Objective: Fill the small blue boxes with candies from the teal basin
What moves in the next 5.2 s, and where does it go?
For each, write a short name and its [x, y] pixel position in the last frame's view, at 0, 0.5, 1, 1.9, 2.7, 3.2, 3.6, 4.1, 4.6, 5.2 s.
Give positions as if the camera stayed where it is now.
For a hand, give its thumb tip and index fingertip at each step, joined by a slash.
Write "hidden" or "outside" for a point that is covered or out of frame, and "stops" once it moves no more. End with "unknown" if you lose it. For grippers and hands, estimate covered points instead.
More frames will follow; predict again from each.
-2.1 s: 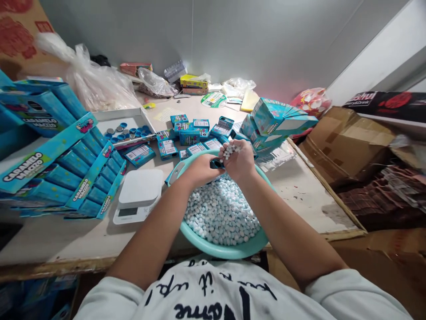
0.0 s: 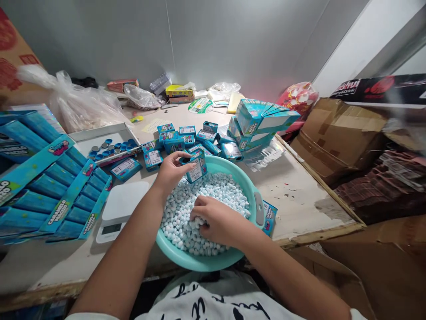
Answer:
small blue candy box: [195, 165] [209, 173] [205, 175] [203, 175] [202, 176] [202, 174] [179, 154] [116, 196] [117, 200] [117, 200]
handful of white and blue candies: [198, 222] [201, 235] [205, 203] [206, 155] [204, 162] hidden hidden hidden hidden hidden
left hand: [198, 165]/[190, 160] [211, 182]/[201, 176] [208, 181]/[207, 165] [208, 181]/[211, 171] [210, 182]/[209, 176] [209, 181]/[210, 173] [182, 158]/[169, 143] [118, 197]/[105, 201] [87, 264]/[76, 260] [87, 268]/[78, 267]
right hand: [202, 228]/[190, 224] [203, 238]/[197, 237] [196, 207]/[194, 205] [202, 138]/[206, 143] [216, 136]/[205, 155] [213, 142]/[194, 161] [204, 152]/[201, 159] [179, 211]/[175, 192] [189, 201]/[188, 202] [181, 190]/[181, 192]

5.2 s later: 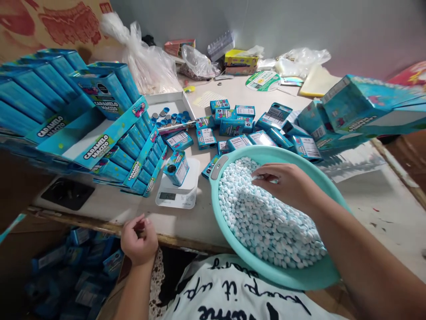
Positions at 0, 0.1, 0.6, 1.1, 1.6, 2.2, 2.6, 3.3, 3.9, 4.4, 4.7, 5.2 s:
left hand: [150, 220]/[143, 216] [149, 220]/[143, 216] [146, 222]/[146, 216] [147, 222]/[146, 214] [147, 222]/[149, 215] [147, 224]/[148, 217] [147, 225]/[150, 218] [148, 224]/[150, 217] [149, 224]/[144, 216] [248, 215]/[247, 210] [251, 215]/[250, 214] [262, 216]/[264, 211]
right hand: [252, 180]/[250, 182] [242, 176]/[240, 176] [175, 169]/[172, 174] [228, 191]/[221, 180] [245, 200]/[238, 203] [240, 178]/[237, 180] [168, 166]/[164, 166] [216, 179]/[214, 181] [249, 197]/[250, 202] [257, 185]/[256, 191] [256, 181]/[257, 184] [249, 179]/[248, 180]

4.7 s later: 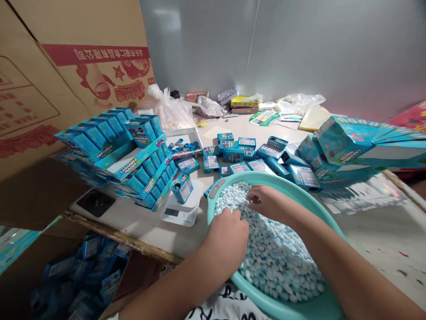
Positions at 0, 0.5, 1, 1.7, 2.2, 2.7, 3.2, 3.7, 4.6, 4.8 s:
left hand: [244, 235]/[243, 234] [253, 237]/[257, 233] [255, 246]/[250, 248] [266, 241]/[261, 241] [243, 215]/[247, 214] [176, 183]/[175, 182] [179, 184]/[177, 180] [187, 181]/[186, 173] [257, 248]/[258, 247] [226, 212]/[229, 207]
right hand: [251, 204]/[252, 207] [244, 201]/[244, 202] [244, 197]/[242, 197] [246, 195]/[243, 193] [247, 194]/[246, 193] [247, 194]/[247, 195] [248, 193]/[245, 194] [247, 198]/[245, 195] [250, 211]/[249, 205] [249, 211]/[248, 205]

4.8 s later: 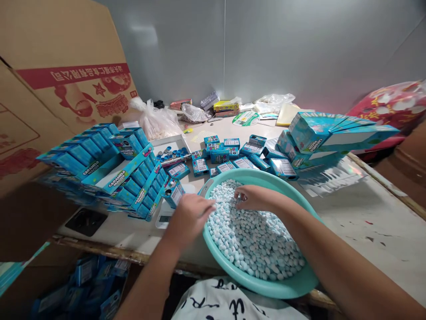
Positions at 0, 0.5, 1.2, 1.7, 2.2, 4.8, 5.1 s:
left hand: [214, 210]/[216, 205] [171, 188]/[169, 185] [173, 181]/[171, 179] [178, 187]/[178, 178] [178, 200]/[172, 189] [160, 191]/[157, 191] [167, 190]/[165, 189]

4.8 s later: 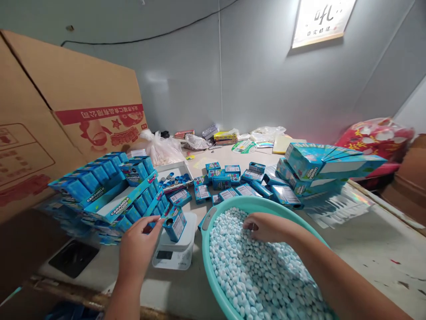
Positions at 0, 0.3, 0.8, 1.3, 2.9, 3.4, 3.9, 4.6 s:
small blue candy box: [175, 223] [175, 223] [175, 223] [175, 223] [137, 217] [122, 169] [128, 177] [128, 183]
left hand: [162, 218]/[159, 218] [169, 216]/[167, 216] [167, 223]/[165, 220] [166, 225]/[170, 214] [141, 198]/[127, 201] [131, 163]/[123, 167] [141, 183]/[129, 182] [141, 194]/[133, 193]
right hand: [253, 235]/[246, 234] [249, 228]/[243, 231] [242, 224]/[245, 229] [254, 227]/[245, 229] unknown

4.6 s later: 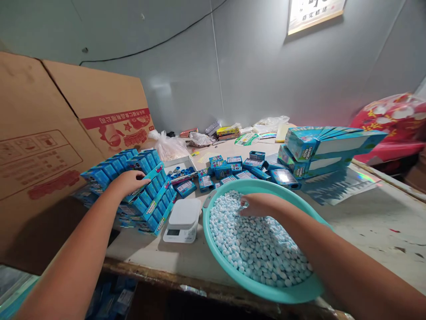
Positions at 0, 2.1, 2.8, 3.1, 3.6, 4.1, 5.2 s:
small blue candy box: hidden [180, 186] [236, 193] [231, 190] [228, 185] [225, 185] [250, 180]
left hand: [151, 182]/[145, 182] [156, 183]/[168, 174] [240, 198]/[237, 187] [238, 193]/[235, 183] [233, 188]/[230, 180] [231, 188]/[224, 178] [256, 185]/[251, 173]
right hand: [242, 215]/[243, 209] [235, 245]/[235, 210] [233, 225]/[233, 201] [233, 216]/[233, 193] [238, 241]/[234, 211] [235, 224]/[232, 207] [239, 194]/[237, 194]

